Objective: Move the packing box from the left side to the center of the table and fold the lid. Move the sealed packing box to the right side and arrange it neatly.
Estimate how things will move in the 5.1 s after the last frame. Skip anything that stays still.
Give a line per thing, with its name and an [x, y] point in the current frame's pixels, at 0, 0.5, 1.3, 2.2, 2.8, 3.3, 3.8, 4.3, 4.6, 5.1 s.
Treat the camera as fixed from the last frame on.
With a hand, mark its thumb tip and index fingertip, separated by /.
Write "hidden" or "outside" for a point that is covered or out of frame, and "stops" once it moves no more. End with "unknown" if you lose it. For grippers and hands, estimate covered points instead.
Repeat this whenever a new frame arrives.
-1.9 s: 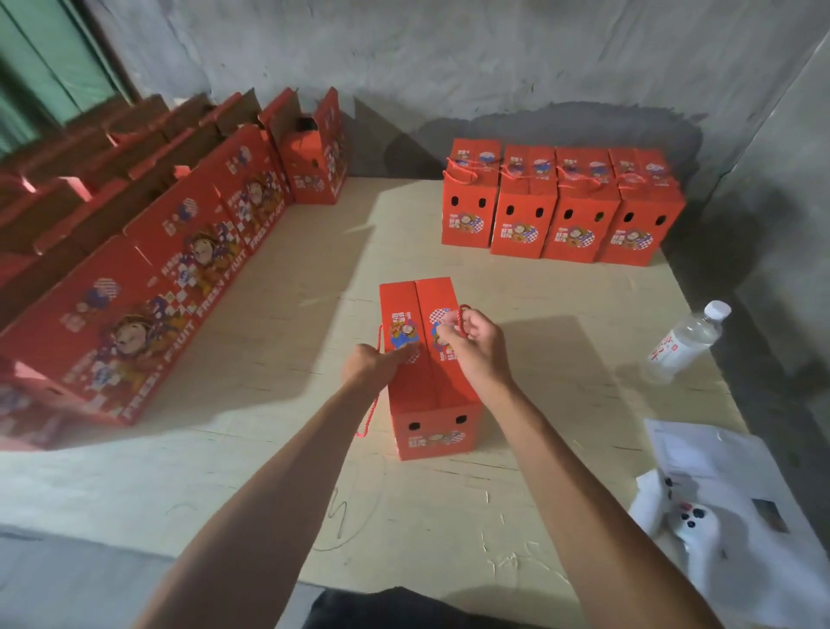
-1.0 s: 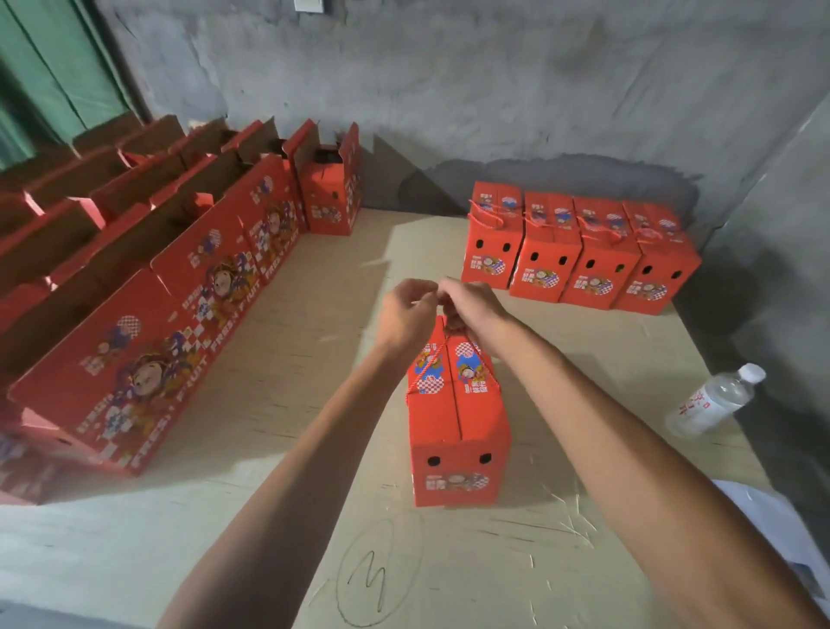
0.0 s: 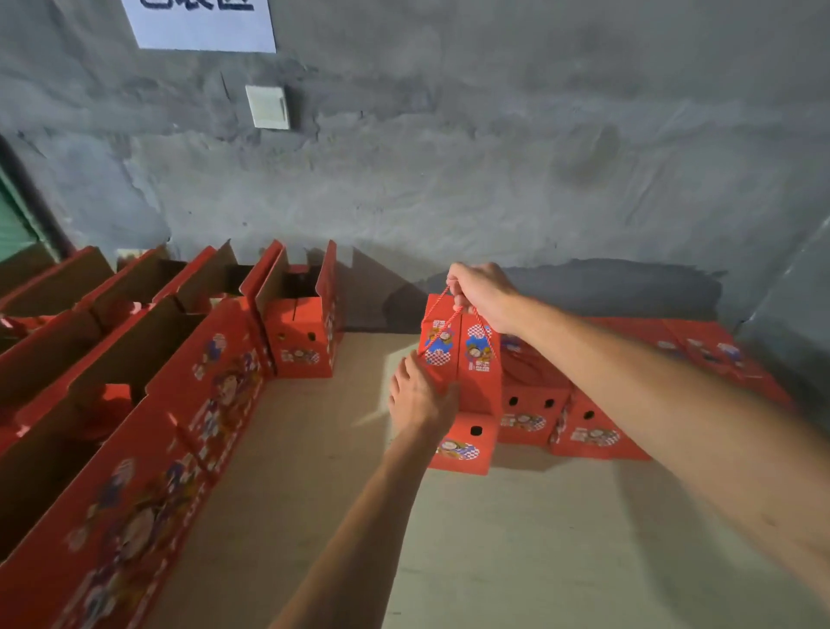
red fruit gift box with rope handles: [460, 383] [465, 359] [456, 364] stops
red fruit gift box with rope handles: [301, 318] [301, 318] [302, 312] [307, 330] [367, 445] [463, 578] outside outside outside outside
left hand: [455, 382]/[416, 356] [462, 364]/[440, 353] [320, 323]/[303, 302] [325, 358]/[323, 347] [393, 526]/[397, 523] outside outside outside outside outside
right hand: [451, 280]/[450, 292] [457, 293]/[456, 306] [320, 309]/[311, 292] [338, 347]/[339, 348] [422, 521]/[419, 522] outside outside outside outside outside

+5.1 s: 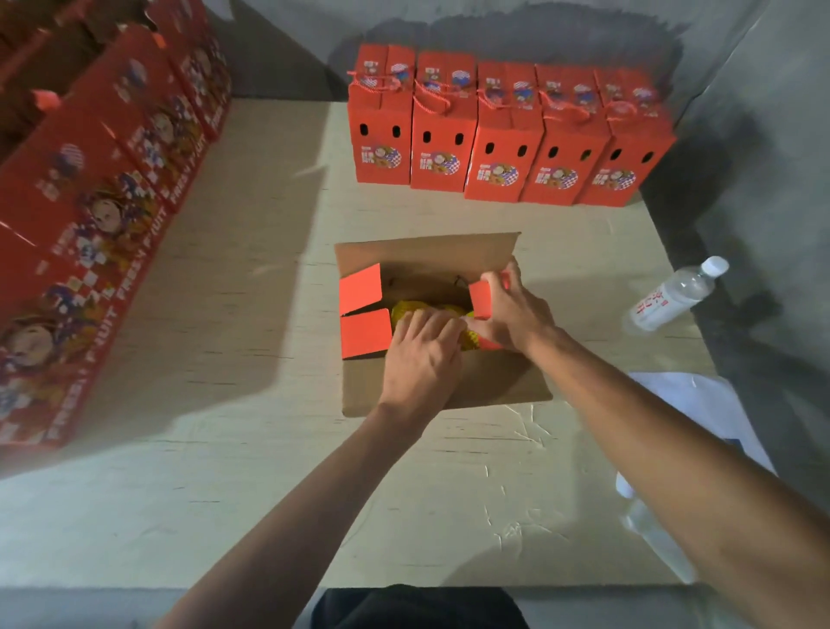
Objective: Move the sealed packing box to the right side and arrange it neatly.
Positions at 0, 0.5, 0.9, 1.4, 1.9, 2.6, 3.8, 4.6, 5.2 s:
left hand: [450, 341]/[455, 330] [353, 311]/[359, 296] [324, 325]/[332, 309] [345, 308]/[348, 299] [356, 302]/[356, 266] [388, 315]/[383, 279] [370, 324]/[345, 282] [372, 328]/[379, 311] [361, 338]/[375, 332]
right hand: [460, 321]/[486, 280] [524, 303]/[505, 310] [534, 303]/[517, 301] [511, 290]/[507, 281] [492, 297]/[509, 267] [477, 309]/[490, 271] [479, 312]/[472, 281] [464, 328]/[471, 277] [490, 305]/[482, 289]

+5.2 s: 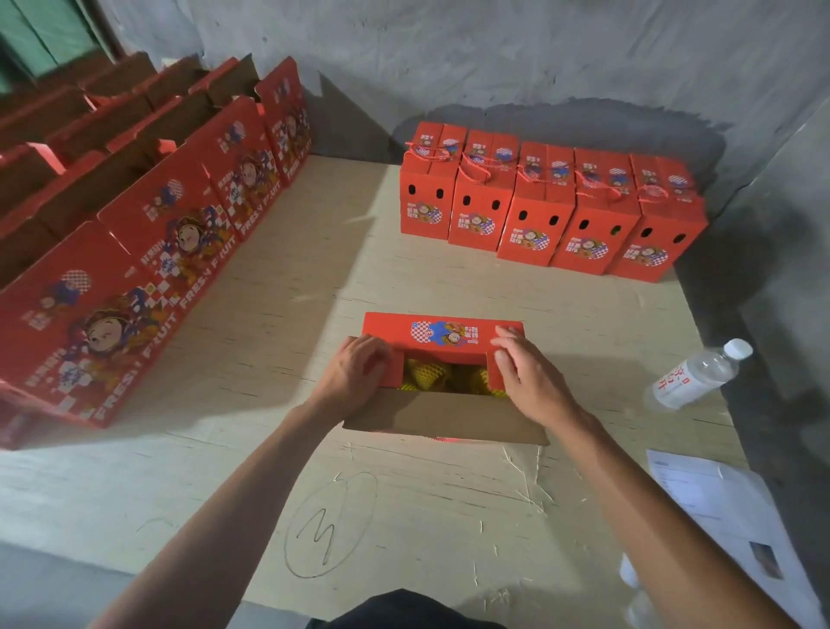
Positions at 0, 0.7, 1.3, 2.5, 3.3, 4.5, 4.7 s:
red fruit gift box with rope handles: [444, 376] [439, 378] [442, 375] [443, 373] [434, 378] [396, 393] [373, 386]
left hand: [375, 367]/[388, 363] [388, 397]/[391, 360] [414, 371]/[393, 332] [429, 343]/[425, 319] [416, 320]/[385, 300] [339, 283]/[368, 295] [333, 267]/[361, 277]
right hand: [499, 354]/[494, 338] [512, 410]/[510, 375] [515, 368]/[527, 344] [507, 354]/[526, 341] [467, 338]/[500, 350] [347, 326]/[341, 336] [339, 316]/[346, 323]

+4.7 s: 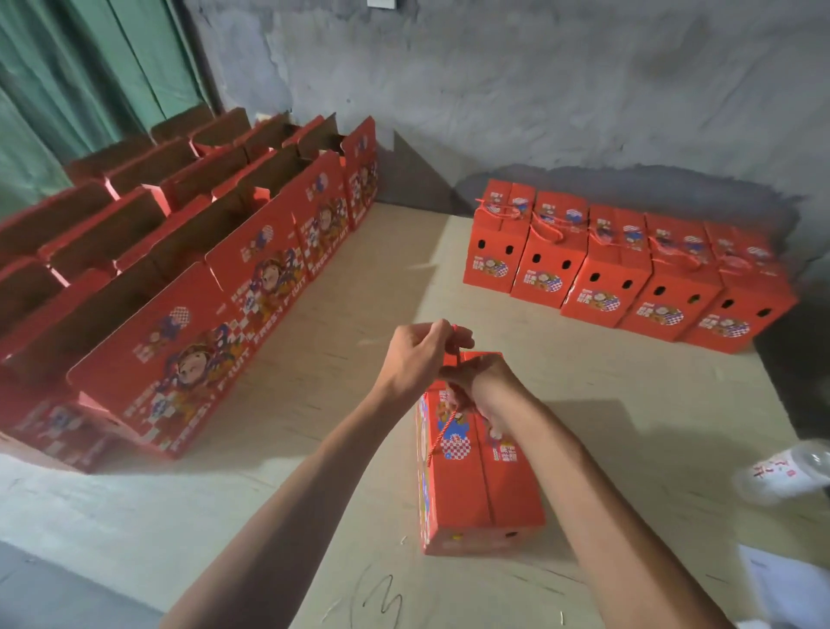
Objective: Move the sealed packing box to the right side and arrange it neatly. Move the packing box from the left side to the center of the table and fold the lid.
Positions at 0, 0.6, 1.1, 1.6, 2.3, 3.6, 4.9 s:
red fruit gift box with rope handles: [477, 457] [395, 349] [421, 269] [455, 222] [448, 222] stops
red fruit gift box with rope handles: [149, 357] [149, 357] [149, 357] hidden hidden [179, 368] [534, 454]
left hand: [442, 331]/[468, 342] [359, 261]/[352, 279] [393, 230]/[386, 210] [425, 206]/[417, 188] [412, 190]/[421, 186] [137, 346]/[140, 355] [555, 461]/[552, 457]
right hand: [435, 376]/[445, 385] [382, 249]/[387, 267] [400, 154]/[404, 160] [454, 132]/[448, 131] [408, 157]/[416, 159] [166, 291]/[210, 299] [693, 474]/[667, 502]

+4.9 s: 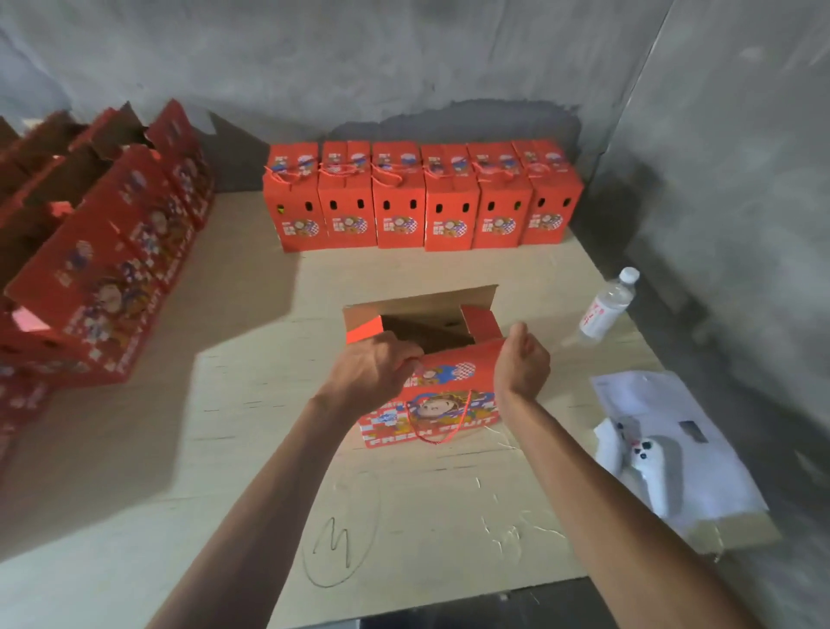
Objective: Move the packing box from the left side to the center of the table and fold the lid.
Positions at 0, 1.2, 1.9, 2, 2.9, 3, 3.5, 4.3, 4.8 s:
left hand: [418, 355]/[418, 355] [391, 343]/[385, 346] [389, 340]/[385, 351] [389, 338]/[386, 353] [392, 332]/[362, 330] [397, 335]/[355, 331] [369, 327]/[360, 328] [400, 335]/[395, 341] [381, 325]/[339, 298]
right hand: [520, 328]/[507, 355] [497, 323]/[498, 331] [484, 330]/[490, 342] [484, 330]/[490, 345] [481, 329]/[500, 337] [466, 332]/[499, 335] [465, 309]/[487, 323] [453, 324]/[472, 333] [481, 321]/[508, 284]

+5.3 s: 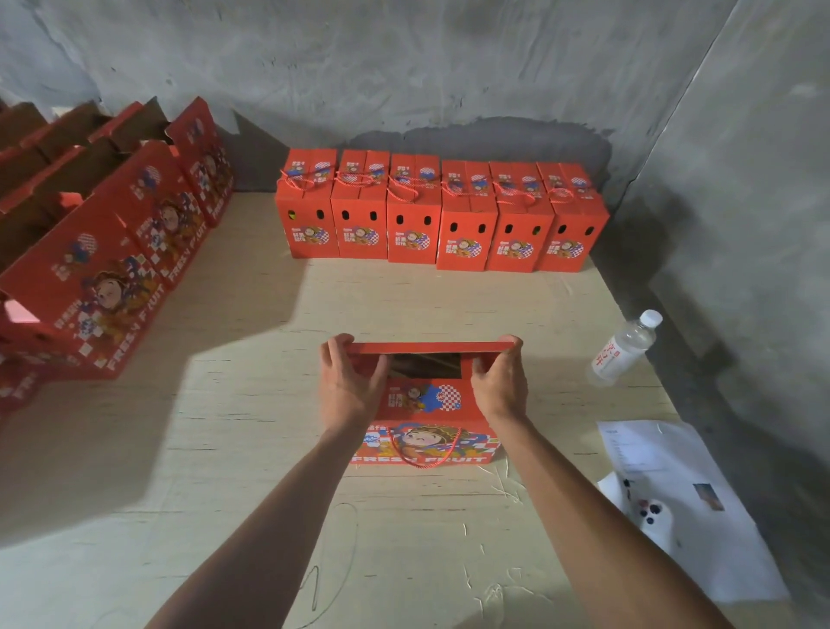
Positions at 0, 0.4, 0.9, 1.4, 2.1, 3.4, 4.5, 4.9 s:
left hand: [387, 353]/[353, 339] [394, 349]/[350, 335] [397, 372]/[370, 353] [372, 369]/[367, 348] [370, 370]/[363, 355] [401, 367]/[366, 362] [357, 363]/[364, 380] [342, 363]/[356, 381]
right hand: [473, 354]/[499, 341] [465, 347]/[499, 333] [461, 366]/[496, 348] [461, 380]/[499, 364] [467, 380]/[493, 369] [466, 368]/[484, 381] [469, 365]/[498, 355] [470, 359]/[486, 337]

